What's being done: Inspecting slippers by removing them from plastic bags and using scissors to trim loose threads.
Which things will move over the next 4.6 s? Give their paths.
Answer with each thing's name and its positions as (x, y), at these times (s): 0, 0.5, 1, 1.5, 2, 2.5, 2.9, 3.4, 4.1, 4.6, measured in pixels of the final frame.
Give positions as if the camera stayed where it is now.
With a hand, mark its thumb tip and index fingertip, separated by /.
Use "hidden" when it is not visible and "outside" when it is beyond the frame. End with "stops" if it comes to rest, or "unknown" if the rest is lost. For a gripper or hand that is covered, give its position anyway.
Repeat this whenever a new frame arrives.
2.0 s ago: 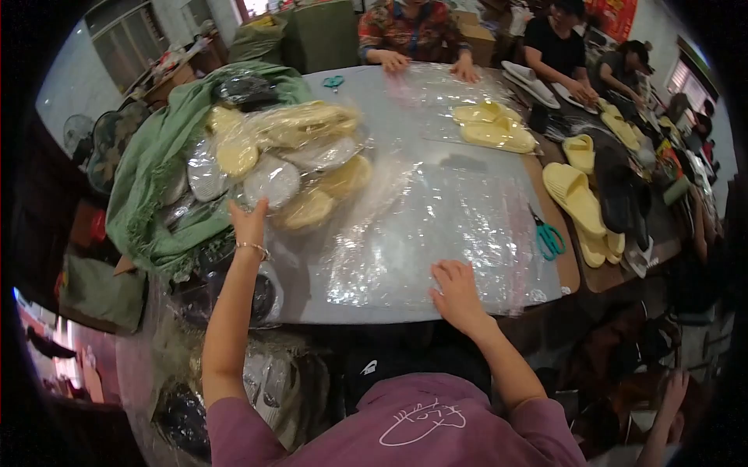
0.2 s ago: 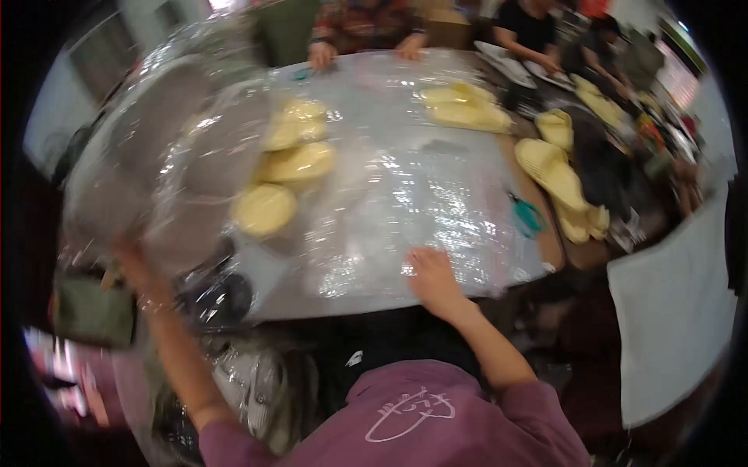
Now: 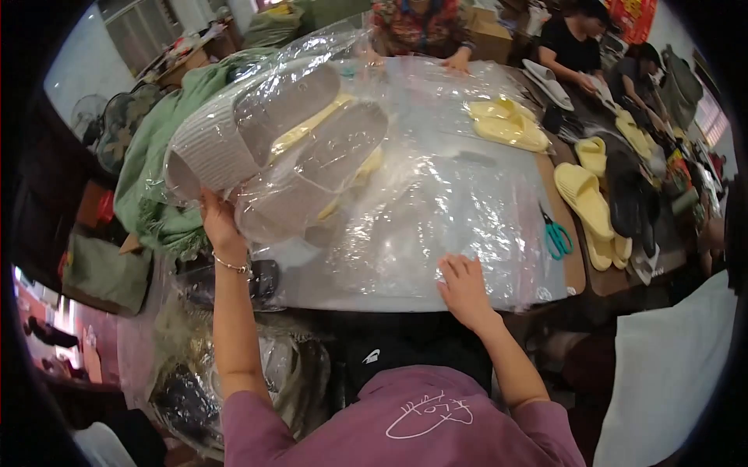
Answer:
pair of light gray slippers: (280, 152) (432, 212) (449, 242) (435, 240) (586, 196) (472, 236) (481, 234) (475, 235) (443, 244) (428, 234)
clear plastic bag: (286, 134) (445, 215) (451, 241) (438, 240) (441, 231) (449, 237) (435, 232) (426, 229) (452, 234) (455, 226)
left hand: (199, 188)/(205, 172) (344, 182)/(363, 185) (360, 221)/(349, 199) (356, 226)/(352, 219) (352, 237)/(346, 222) (381, 275)/(376, 234) (392, 185)/(387, 157) (375, 158)/(368, 156) (363, 268)/(362, 235) (350, 294)/(358, 267)
right hand: (438, 285)/(441, 263) (528, 237)/(527, 229) (515, 227)/(501, 218) (437, 246)/(431, 233) (594, 202)/(594, 186) (465, 232)/(469, 223) (481, 232)/(485, 222) (473, 235)/(477, 225) (437, 235)/(440, 229) (442, 234)/(447, 224)

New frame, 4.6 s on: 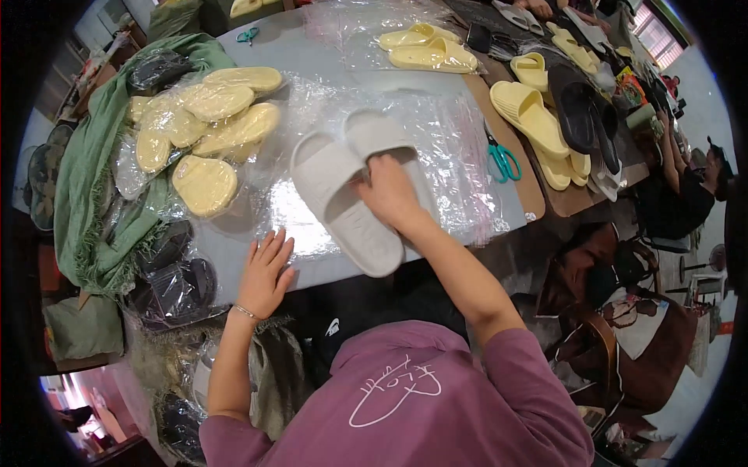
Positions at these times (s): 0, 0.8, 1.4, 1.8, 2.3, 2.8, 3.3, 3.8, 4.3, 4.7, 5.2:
pair of light gray slippers: (356, 187) (365, 195) (373, 195) (364, 192) (367, 196) (374, 198) (354, 192) (564, 83) (600, 113) stops
left hand: (290, 272)/(290, 241) (362, 171)/(364, 139) (362, 171)/(369, 137) (366, 169)/(372, 137) (352, 166)/(370, 137) (359, 167)/(367, 136) (301, 225)/(284, 193) (305, 231)/(281, 198) (313, 232)/(286, 200) (290, 213)/(255, 191) (307, 198)/(295, 152)
right hand: (373, 182)/(377, 170) (407, 210)/(409, 206) (408, 219)/(413, 214) (414, 214)/(415, 210) (425, 220)/(427, 215) (506, 226)/(512, 226) (357, 201)/(368, 183) (571, 90)/(573, 88) (599, 118)/(610, 119) (618, 119)/(635, 126) (435, 211)/(435, 177)

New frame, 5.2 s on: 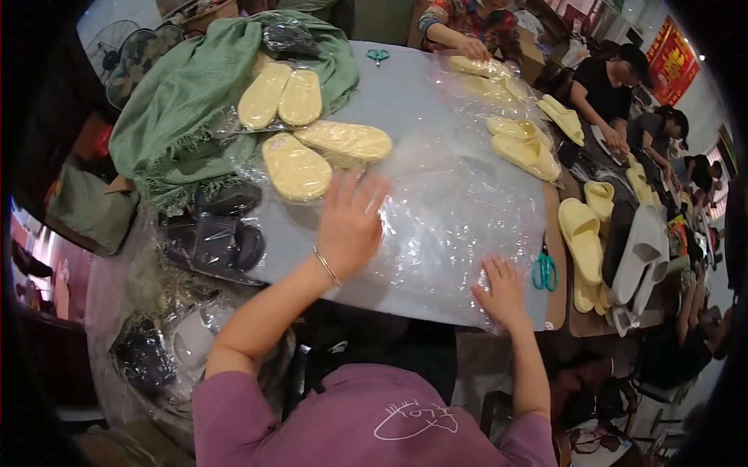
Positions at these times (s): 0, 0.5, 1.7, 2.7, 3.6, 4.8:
pair of yellow slippers: (318, 154) (299, 109) (434, 222) (558, 261) (490, 242) (501, 246)
clear plastic bag: (324, 154) (305, 107) (440, 226) (445, 237) (437, 235) (437, 235)
left hand: (385, 233)/(397, 191) (254, 115)/(253, 99) (354, 203)/(360, 209) (376, 239)/(381, 210) (409, 199)/(419, 174) (457, 206)/(470, 176)
right hand: (475, 290)/(488, 261) (451, 279)/(460, 252) (502, 258)/(496, 256) (568, 266)/(570, 263) (487, 234)/(500, 230) (506, 394)/(503, 396)

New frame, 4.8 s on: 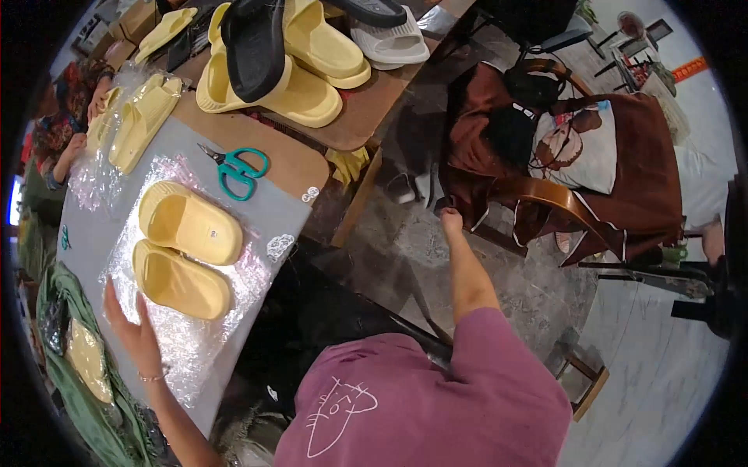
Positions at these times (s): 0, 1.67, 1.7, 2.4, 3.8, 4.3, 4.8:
pair of light gray slippers: (417, 187) (407, 206) (408, 204) (409, 223) (424, 8) outside (361, 30)
left hand: (135, 297)/(110, 277) (296, 266)/(285, 208) (296, 267)/(283, 212) (306, 248)/(296, 192) (318, 229)/(312, 176) (332, 243)/(323, 193) (145, 350)/(126, 350)
right hand: (440, 207)/(442, 209) (403, 213)/(401, 215) (401, 213)/(400, 215) (428, 210)/(420, 206) (407, 11)/(405, 15) outside (184, 249)/(179, 222)

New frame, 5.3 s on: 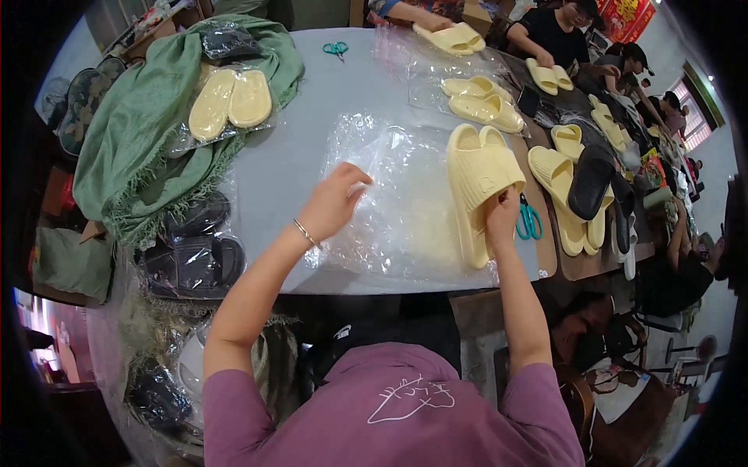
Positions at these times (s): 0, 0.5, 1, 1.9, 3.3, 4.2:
pair of yellow slippers: (483, 187) (476, 201) (453, 182) (407, 228) (421, 192) (417, 201)
clear plastic bag: (403, 204) (404, 202) (403, 206) (413, 198) (377, 204) (377, 204)
left hand: (364, 192)/(368, 178) (372, 187)/(378, 182) (358, 243)/(363, 219) (325, 264)/(336, 246) (300, 205)/(277, 182) (397, 220)/(408, 195)
right hand: (490, 189)/(492, 186) (486, 191)/(490, 203) (464, 182)/(465, 177) (408, 226)/(414, 225) (430, 185)/(439, 187) (499, 222)/(504, 211)

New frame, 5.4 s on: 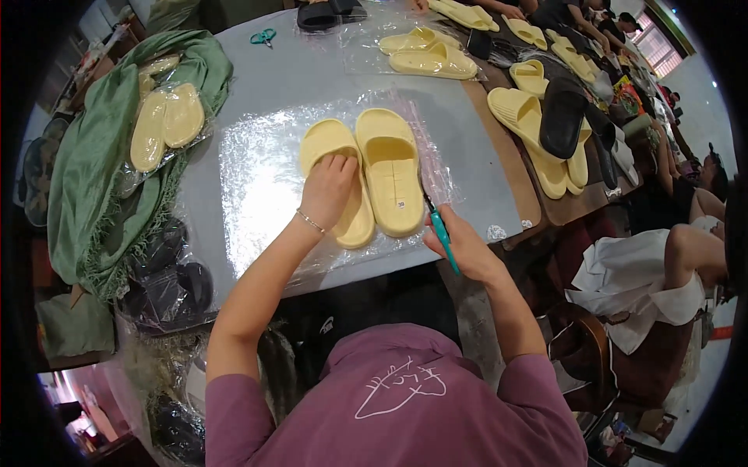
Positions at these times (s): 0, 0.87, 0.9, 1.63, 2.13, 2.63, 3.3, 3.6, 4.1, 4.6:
pair of yellow slippers: (362, 175) (368, 173) (367, 172) (369, 174) (383, 177) (383, 177) (380, 181) (372, 179) (366, 180) (375, 178)
teal-handled scissors: (439, 229) (413, 210) (412, 208) (413, 209) (469, 146) (483, 155) stops
left hand: (347, 177)/(354, 165) (362, 181)/(366, 177) (364, 180)/(368, 177) (359, 181)/(361, 178) (325, 168)/(329, 163) (373, 224)/(379, 217) (364, 157)/(372, 129) (358, 169)/(369, 133) (351, 179)/(363, 141) (374, 145)/(381, 124)
right hand: (418, 238)/(434, 229) (394, 213)/(416, 235) (396, 210)/(416, 234) (393, 216)/(424, 229) (461, 160)/(467, 160) (418, 182)/(409, 169) (500, 273)/(493, 270) (494, 250)/(490, 246) (455, 267)/(460, 266) (439, 202)/(438, 192)

